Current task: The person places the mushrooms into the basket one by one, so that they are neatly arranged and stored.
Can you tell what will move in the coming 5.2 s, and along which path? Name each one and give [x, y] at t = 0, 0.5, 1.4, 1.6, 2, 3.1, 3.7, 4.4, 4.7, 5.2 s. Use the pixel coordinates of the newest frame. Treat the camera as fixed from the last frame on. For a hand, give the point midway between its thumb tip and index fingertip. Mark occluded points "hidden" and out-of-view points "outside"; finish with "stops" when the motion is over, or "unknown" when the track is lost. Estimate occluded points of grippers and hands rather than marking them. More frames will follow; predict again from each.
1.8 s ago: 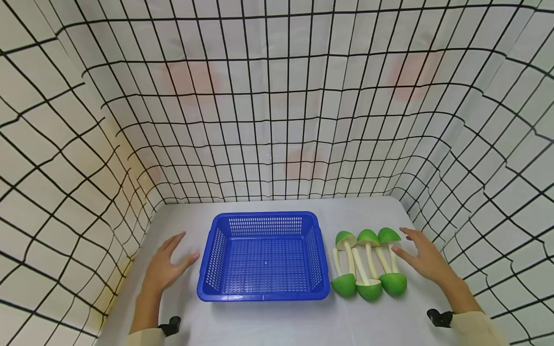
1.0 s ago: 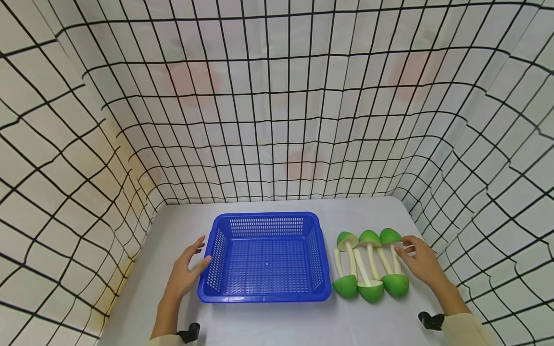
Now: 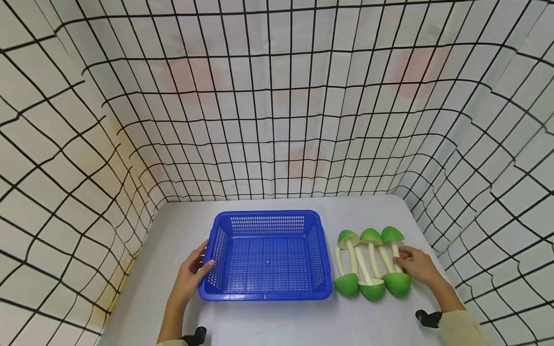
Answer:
green-capped toy mushroom: [395, 246] [398, 246] [397, 238] [394, 237] [383, 233] [350, 226] [332, 223] [310, 226] [300, 228] [284, 232]
right hand: [399, 253] [401, 252] [398, 243] [396, 242] [386, 238] [353, 231] [334, 228] [312, 232] [303, 233] [286, 238]

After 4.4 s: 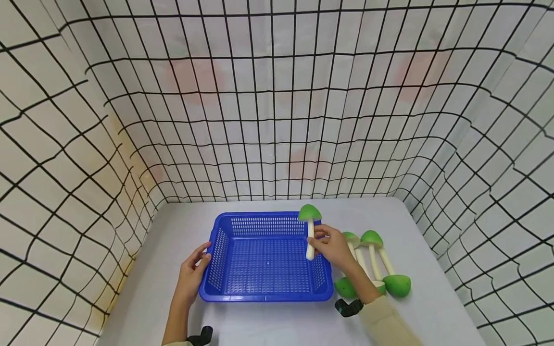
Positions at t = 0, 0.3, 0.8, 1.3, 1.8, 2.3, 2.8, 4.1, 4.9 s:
green-capped toy mushroom: [311, 228] [301, 229] [284, 233] [271, 237] [260, 241] [255, 245] [250, 248] [236, 256] [236, 256]
right hand: [312, 233] [303, 235] [287, 239] [274, 244] [263, 248] [258, 252] [253, 256] [241, 262] [241, 262]

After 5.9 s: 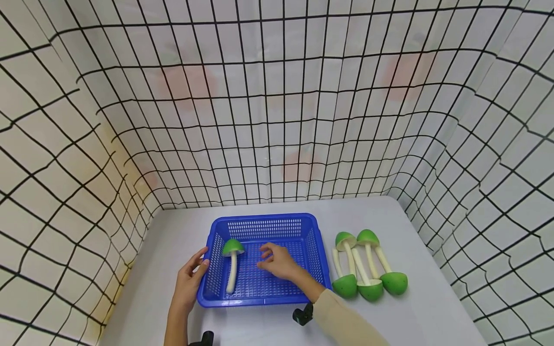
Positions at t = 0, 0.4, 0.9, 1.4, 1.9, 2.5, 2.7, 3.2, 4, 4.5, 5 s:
right hand: [263, 257] [274, 255] [285, 250] [296, 247] [312, 242] [328, 237] [334, 236] [350, 235] [372, 240] [382, 244] [387, 248]

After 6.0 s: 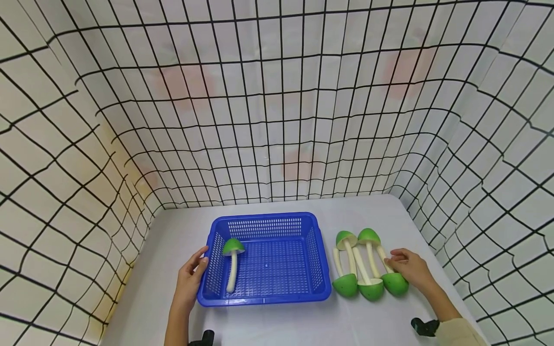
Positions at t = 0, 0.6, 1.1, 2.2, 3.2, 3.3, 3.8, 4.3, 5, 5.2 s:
green-capped toy mushroom: [390, 269] [391, 271] [392, 270] [385, 258] [359, 241] [357, 240] [346, 239] [335, 241] [318, 243] [315, 243]
right hand: [392, 255] [391, 259] [394, 257] [385, 243] [362, 227] [360, 226] [349, 225] [337, 227] [321, 229] [318, 229]

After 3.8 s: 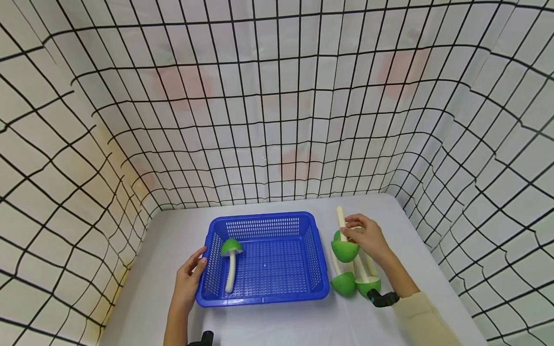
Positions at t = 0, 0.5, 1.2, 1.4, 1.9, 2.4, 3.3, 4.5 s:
green-capped toy mushroom: [344, 237] [333, 239] [317, 242] [313, 242] [305, 244] [297, 246] [277, 256] [264, 263]
right hand: [346, 224] [335, 226] [319, 228] [316, 228] [308, 230] [299, 233] [280, 242] [267, 250]

